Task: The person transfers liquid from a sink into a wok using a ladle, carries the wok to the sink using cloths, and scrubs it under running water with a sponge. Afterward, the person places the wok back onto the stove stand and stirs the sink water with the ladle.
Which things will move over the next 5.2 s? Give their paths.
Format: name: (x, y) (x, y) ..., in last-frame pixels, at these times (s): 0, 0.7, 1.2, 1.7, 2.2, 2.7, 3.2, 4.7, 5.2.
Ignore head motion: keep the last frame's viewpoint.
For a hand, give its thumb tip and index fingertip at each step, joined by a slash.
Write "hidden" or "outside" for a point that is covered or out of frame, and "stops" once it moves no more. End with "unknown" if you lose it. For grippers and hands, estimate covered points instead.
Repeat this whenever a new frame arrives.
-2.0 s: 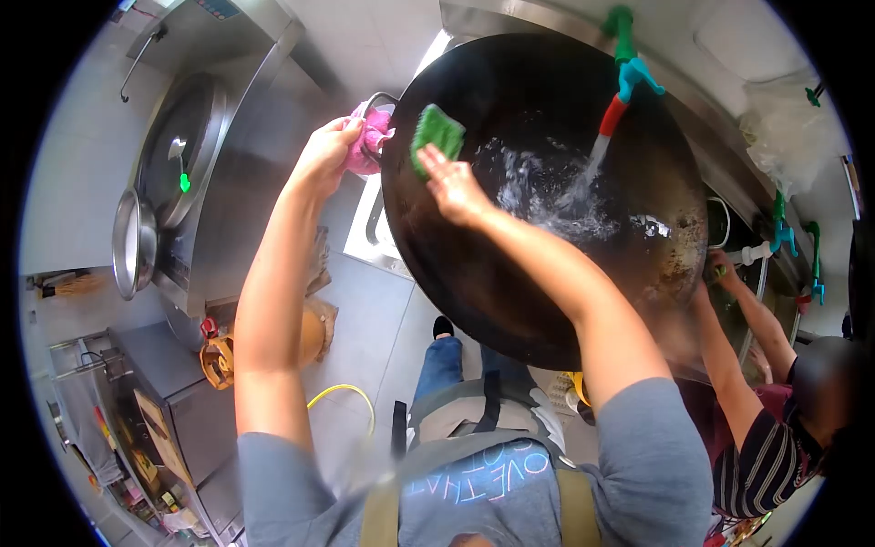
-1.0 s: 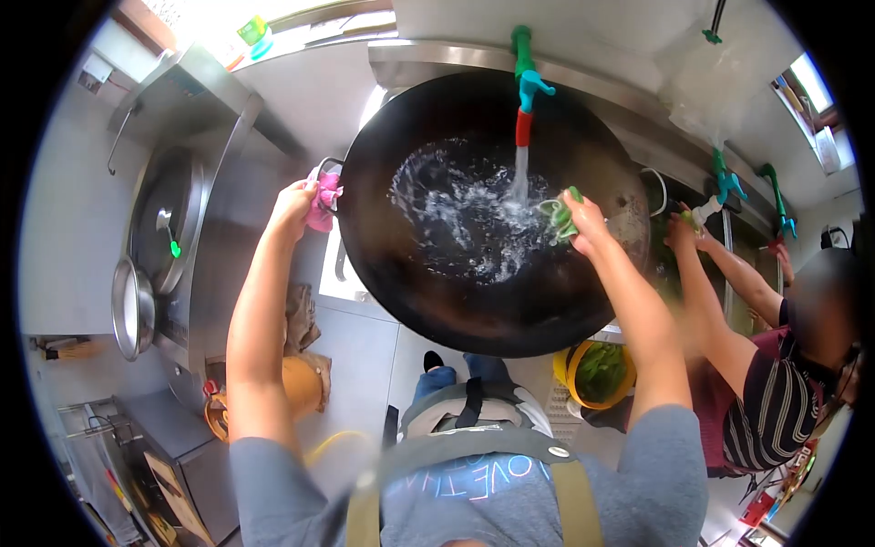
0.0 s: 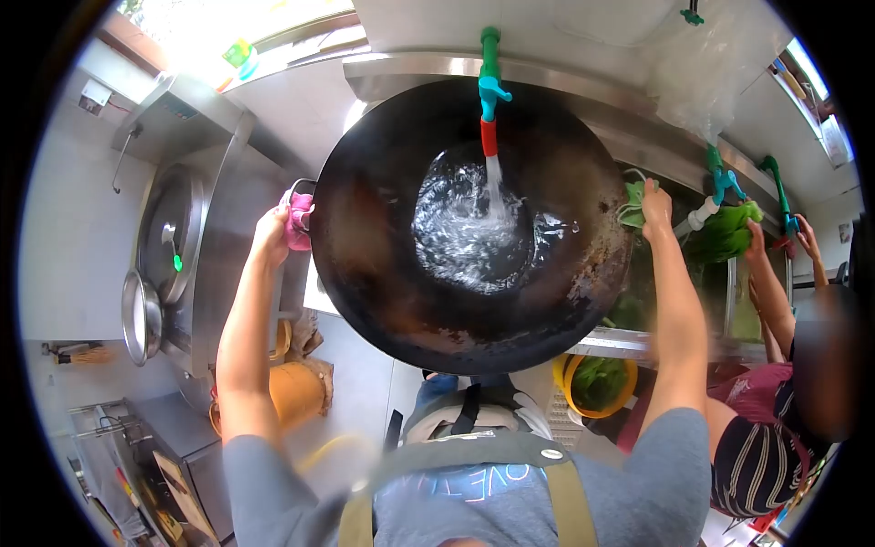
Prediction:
large black wok: (472, 226) (406, 272) (338, 260) (344, 266) (449, 229) (460, 223) (467, 214) stops
pink cloth: (298, 220) (204, 168) (170, 71) (161, 104) (276, 198) (293, 208) (252, 292) (344, 418) (346, 418)
green scrubbing cloth: (634, 204) (597, 241) (525, 266) (530, 269) (626, 206) (625, 205) (677, 274) (522, 479) (522, 492)
left hand: (289, 205)/(301, 205) (202, 143)/(209, 144) (215, 31)/(209, 45) (198, 66)/(203, 74) (268, 181)/(275, 182) (284, 197)/(290, 191) (232, 284)/(244, 275) (333, 404)/(344, 408) (337, 406)/(345, 408)
right hand: (650, 178)/(649, 187) (610, 224)/(602, 222) (530, 256)/(522, 254) (540, 259)/(531, 257) (638, 192)/(628, 189) (653, 192)/(641, 189) (701, 279)/(689, 268) (527, 478)/(530, 473) (530, 489)/(530, 488)

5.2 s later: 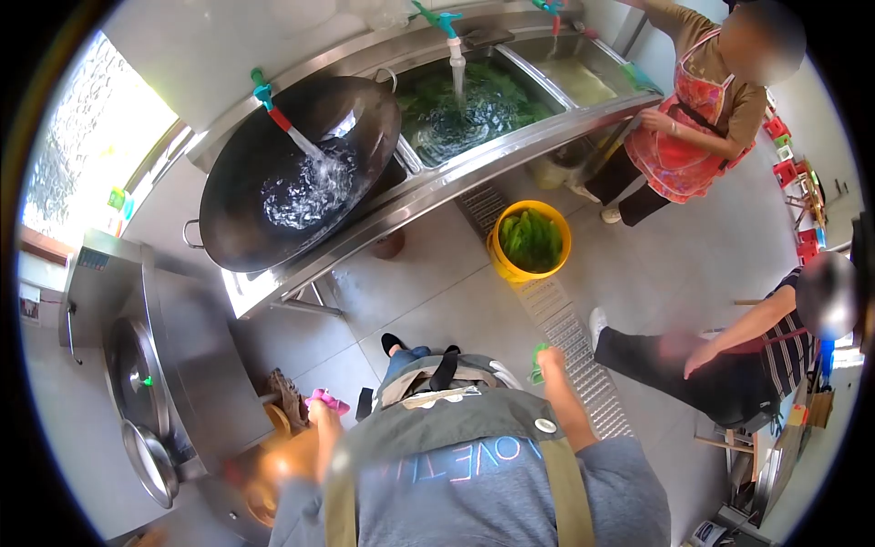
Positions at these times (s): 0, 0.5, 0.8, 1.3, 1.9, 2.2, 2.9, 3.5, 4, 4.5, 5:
pink cloth: (327, 402) (329, 407) (326, 405) (326, 407) (326, 408) (328, 409) (324, 415) (323, 413) (301, 403) (250, 395) (229, 381)
green scrubbing cloth: (539, 362) (537, 358) (537, 357) (535, 354) (528, 358) (528, 358) (528, 356) (522, 357) (532, 385) (463, 423) (451, 429)
left hand: (312, 395)/(319, 392) (321, 396)/(322, 398) (320, 398)/(320, 402) (317, 399)/(319, 400) (318, 398)/(318, 403) (319, 403)/(318, 406) (316, 407)/(319, 408) (314, 407)/(316, 405) (289, 394)/(294, 396) (245, 377)/(249, 379) (223, 369)/(230, 376)
right hand: (541, 352)/(544, 353) (543, 350)/(545, 350) (540, 346)/(543, 347) (537, 344)/(539, 343) (531, 348)/(533, 346) (532, 346)/(536, 344) (532, 346)/(534, 339) (525, 346)/(527, 342) (535, 375)/(538, 371) (471, 416)/(475, 417) (459, 416)/(460, 419)

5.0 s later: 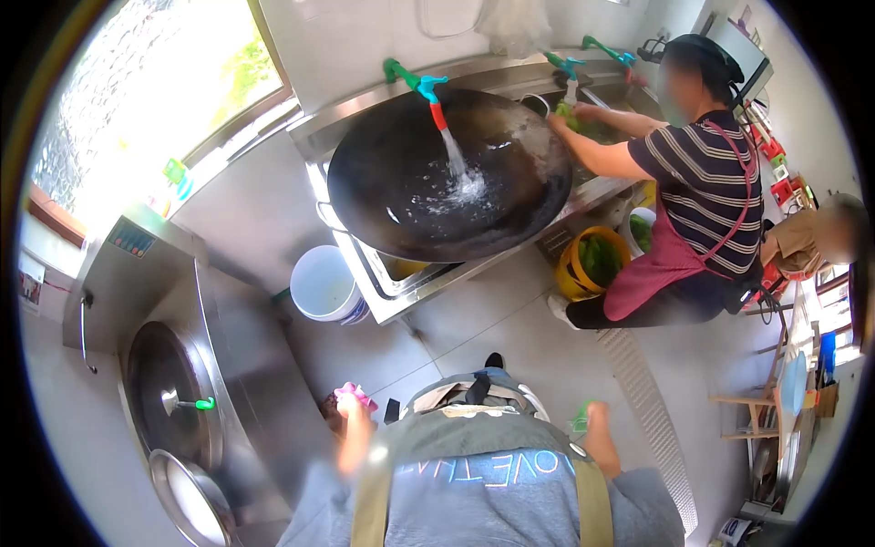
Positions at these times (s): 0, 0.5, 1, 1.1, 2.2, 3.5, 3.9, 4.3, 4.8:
pink cloth: (355, 397) (349, 400) (355, 399) (356, 401) (356, 407) (356, 412) (354, 411) (330, 381) (250, 267)
green scrubbing cloth: (581, 420) (583, 418) (575, 415) (575, 414) (566, 410) (572, 415) (575, 409) (627, 279) (592, 131)
left hand: (347, 383)/(357, 390) (349, 390)/(355, 393) (354, 384)/(364, 389) (355, 385)/(363, 391) (344, 398)/(354, 400) (341, 403)/(350, 400) (342, 408)/(350, 403) (318, 376)/(323, 366) (229, 258)/(235, 254)
right hand: (590, 405)/(588, 409) (597, 410)/(596, 411) (585, 406)/(584, 408) (585, 406)/(584, 408) (574, 402)/(573, 402) (579, 408)/(577, 408) (583, 398)/(578, 396) (639, 274)/(634, 268) (598, 120)/(594, 117)

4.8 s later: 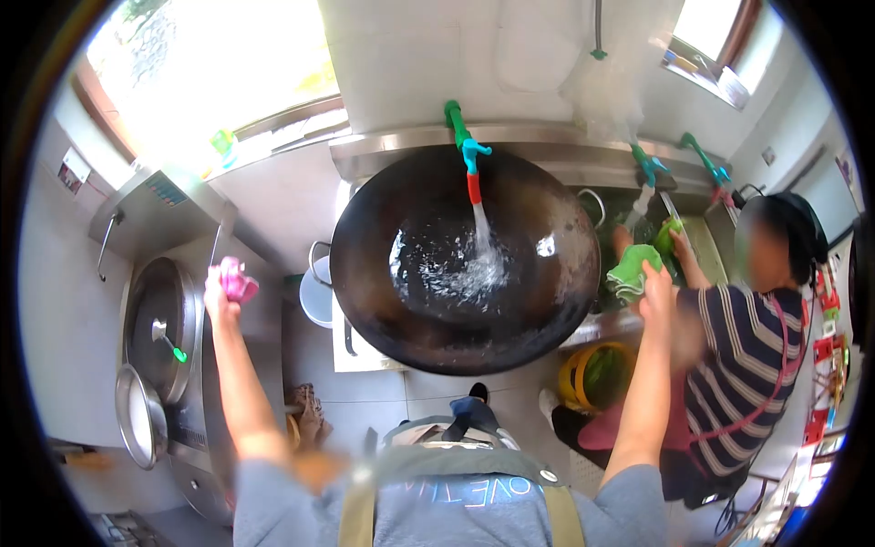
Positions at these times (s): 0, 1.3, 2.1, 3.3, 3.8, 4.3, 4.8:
large black wok: (465, 260) (465, 260) (465, 265) (442, 248) (485, 273) (548, 312) (578, 502)
pink cloth: (237, 280) (474, 141) (318, 275) (356, 236) (501, 295) (684, 372) (693, 522)
green scrubbing cloth: (633, 271) (602, 213) (595, 206) hidden hidden (434, 187) (446, 501)
turquoise tap handle: (474, 150) (481, 141) (494, 139) stops
left hand: (220, 267)/(227, 263) (485, 149)/(470, 142) (298, 255)/(316, 253) (338, 231)/(349, 230) unknown
right hand: (645, 260)/(644, 254) (608, 201)/(603, 197) (599, 187)/(589, 191) (499, 161)/(494, 171) unknown

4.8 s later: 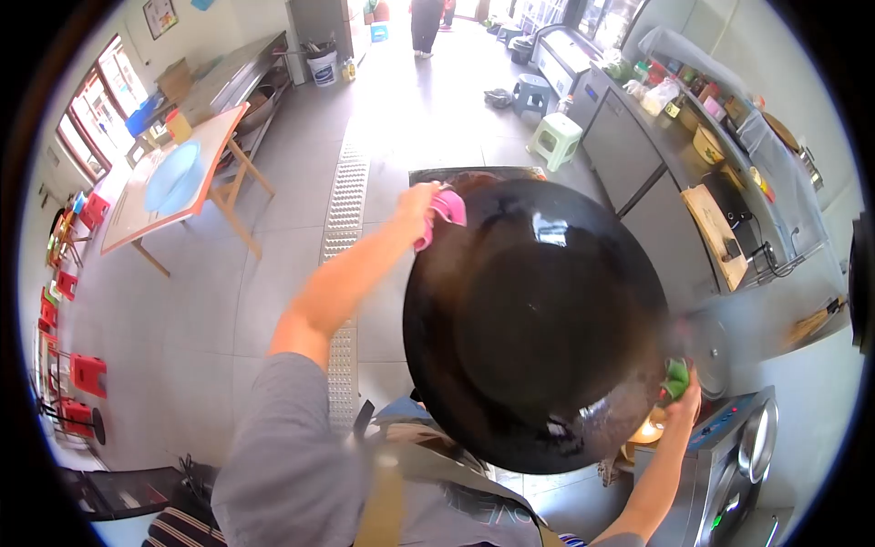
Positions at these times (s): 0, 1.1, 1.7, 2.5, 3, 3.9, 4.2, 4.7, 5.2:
large black wok: (536, 325) (485, 193) (487, 196) (484, 215) (477, 203) (473, 196) (478, 206) (474, 216) (483, 196)
pink cloth: (443, 212) (386, 147) (385, 155) (365, 167) (374, 167) (361, 179) (374, 162) (372, 167) (374, 170)
green scrubbing cloth: (674, 380) (596, 189) (596, 196) (625, 292) (568, 416) (563, 513) (600, 431) (618, 229) (586, 184)
left hand: (436, 183)/(438, 191) (379, 132)/(383, 134) (377, 140)/(381, 140) (359, 152)/(373, 155) (375, 145)/(388, 151) (360, 154)/(369, 157) (368, 143)/(385, 149) (368, 150)/(380, 152) (364, 153)/(374, 156)
right hand: (695, 365)/(681, 362) (608, 175)/(596, 178) (615, 183)/(602, 189) (649, 289)/(636, 286) (588, 429)/(582, 415) (577, 523)/(573, 510) (620, 440)/(612, 426) (639, 227)/(624, 221) (603, 177)/(589, 174)

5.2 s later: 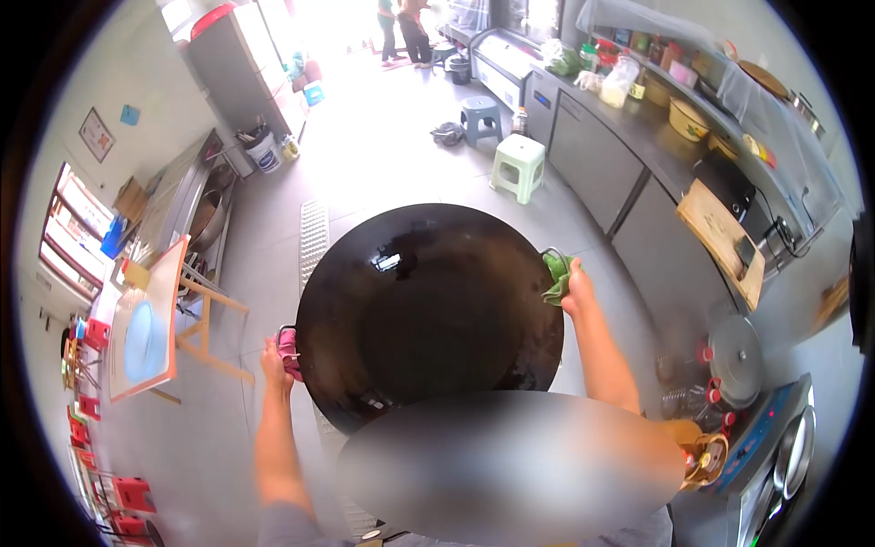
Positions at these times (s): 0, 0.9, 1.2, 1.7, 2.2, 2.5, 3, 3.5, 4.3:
large black wok: (429, 317) (446, 322) stops
pink cloth: (288, 353) (360, 476) (495, 520) outside hidden hidden hidden hidden hidden
green scrubbing cloth: (555, 276) (554, 476) (488, 546) outside hidden hidden hidden hidden hidden
left hand: (270, 338)/(283, 334) (361, 454)/(370, 460) (487, 523)/(493, 518) outside outside (643, 536)/(634, 533) (656, 517)/(648, 517) (617, 523)/(613, 523) (619, 519)/(616, 517)
right hand: (577, 259)/(557, 260) (582, 462)/(567, 458) (514, 528)/(498, 521) outside unknown

